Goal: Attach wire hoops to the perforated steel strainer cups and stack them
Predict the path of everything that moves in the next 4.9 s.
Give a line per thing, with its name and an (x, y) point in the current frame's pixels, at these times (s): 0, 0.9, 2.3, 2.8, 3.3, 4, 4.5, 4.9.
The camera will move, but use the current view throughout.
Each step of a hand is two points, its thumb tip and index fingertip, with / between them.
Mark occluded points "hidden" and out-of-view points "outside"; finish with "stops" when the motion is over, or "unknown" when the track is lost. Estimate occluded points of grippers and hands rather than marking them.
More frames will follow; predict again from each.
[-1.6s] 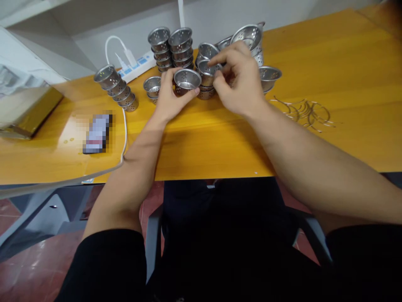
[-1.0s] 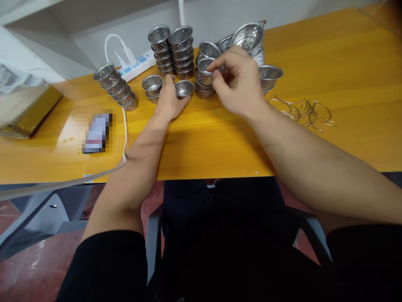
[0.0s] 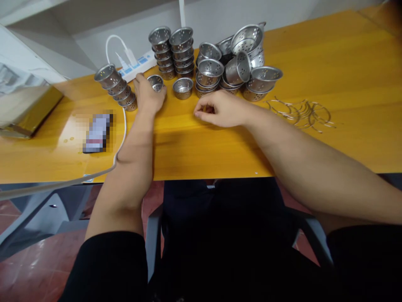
perforated steel strainer cup: (155, 84) (177, 75) (173, 76) (169, 73) (183, 71) (191, 80) (190, 83) (191, 78)
thin wire hoop: hidden hidden hidden (300, 110) (273, 71) (218, 70) (217, 68) (217, 66)
left hand: (176, 87)/(148, 77) (193, 86)/(179, 65) (196, 85)/(172, 70) (185, 85)/(165, 67) (197, 85)/(176, 54) (208, 97)/(192, 63) (206, 99)/(193, 70) (205, 96)/(191, 64)
right hand: (193, 118)/(195, 117) (195, 118)/(196, 119) (288, 121)/(290, 123) (302, 95)/(308, 100) (275, 69)/(277, 70) (199, 68)/(211, 65) unknown

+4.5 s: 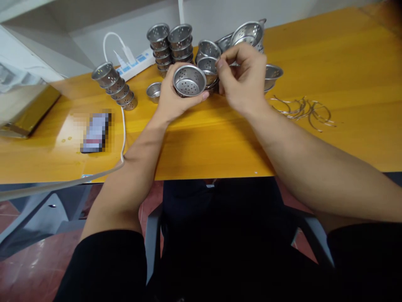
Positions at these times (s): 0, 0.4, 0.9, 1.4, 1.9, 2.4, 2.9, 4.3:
perforated steel strainer cup: (189, 81) (189, 77) (190, 82) (193, 82) (195, 86) (201, 90) hidden (192, 83)
thin wire hoop: (216, 66) (216, 64) (217, 65) (211, 70) (206, 78) (208, 82) (202, 85) (203, 82)
left hand: (205, 98)/(192, 69) (204, 94)/(189, 62) (206, 98)/(190, 73) (207, 96)/(195, 71) (208, 105)/(196, 74) (213, 113)/(201, 80) unknown

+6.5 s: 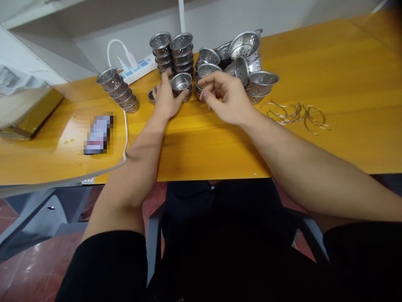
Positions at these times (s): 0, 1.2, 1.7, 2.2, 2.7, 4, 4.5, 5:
perforated steel strainer cup: (153, 96) (184, 78) (200, 99) (192, 85) (177, 85) (183, 84) stops

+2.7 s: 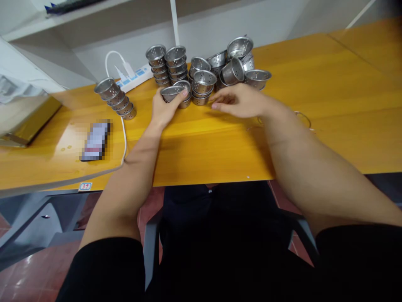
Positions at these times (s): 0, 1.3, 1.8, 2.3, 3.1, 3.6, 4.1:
perforated steel strainer cup: (172, 94) (178, 93) (180, 94) (180, 94) (186, 95) (193, 102) (198, 105)
thin wire hoop: hidden hidden hidden hidden (206, 86) (210, 111) (200, 108)
left hand: (186, 93)/(174, 93) (190, 107)/(176, 86) (194, 105)/(179, 87) (195, 103)/(179, 85) (196, 107)/(185, 85) (206, 124)/(192, 93) (209, 127)/(198, 96)
right hand: (208, 109)/(204, 104) (254, 74)/(255, 83) (272, 123)/(275, 123) unknown

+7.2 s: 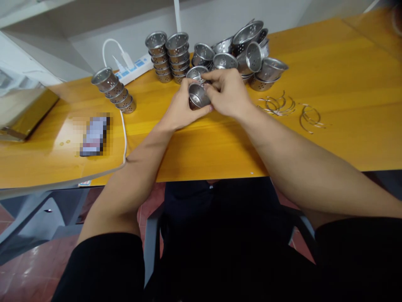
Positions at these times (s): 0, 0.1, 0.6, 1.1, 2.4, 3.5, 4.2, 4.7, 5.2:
perforated steel strainer cup: (199, 96) (199, 96) (199, 96) (199, 97) (197, 96) (193, 97) (192, 95) (186, 87) (192, 78)
left hand: (212, 112)/(198, 86) (212, 115)/(199, 86) (212, 116)/(200, 86) (212, 115)/(202, 87) (213, 97)/(202, 92) unknown
right hand: (192, 91)/(198, 94) (193, 85)/(198, 85) (191, 87)/(205, 99) (202, 93)/(203, 101) (194, 85)/(196, 87) (191, 94)/(202, 94) (190, 98)/(197, 93) (190, 100)/(192, 92) (192, 91)/(196, 86)

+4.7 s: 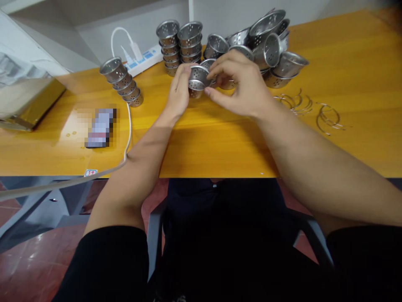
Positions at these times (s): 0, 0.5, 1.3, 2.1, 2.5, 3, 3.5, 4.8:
perforated steel strainer cup: (198, 80) (205, 70) (210, 65) (209, 60) stops
tall stack of steel strainer cups: (122, 82) (122, 82) (122, 82) (122, 82) (125, 76) (132, 75) (131, 73) (204, 81)
left hand: (191, 61)/(197, 70) (187, 59)/(195, 63) (203, 86)/(199, 67) (138, 39)/(99, 21) (149, 61)/(130, 61) (139, 72)/(122, 60) (175, 57)/(147, 55) (211, 105)/(202, 70)
right hand: (201, 93)/(203, 85) (204, 84)/(208, 80) (201, 79)/(202, 60) (202, 82)/(205, 68) (199, 88)/(202, 74) (198, 89)/(202, 81) (199, 89)/(202, 84) (192, 103)/(191, 63)

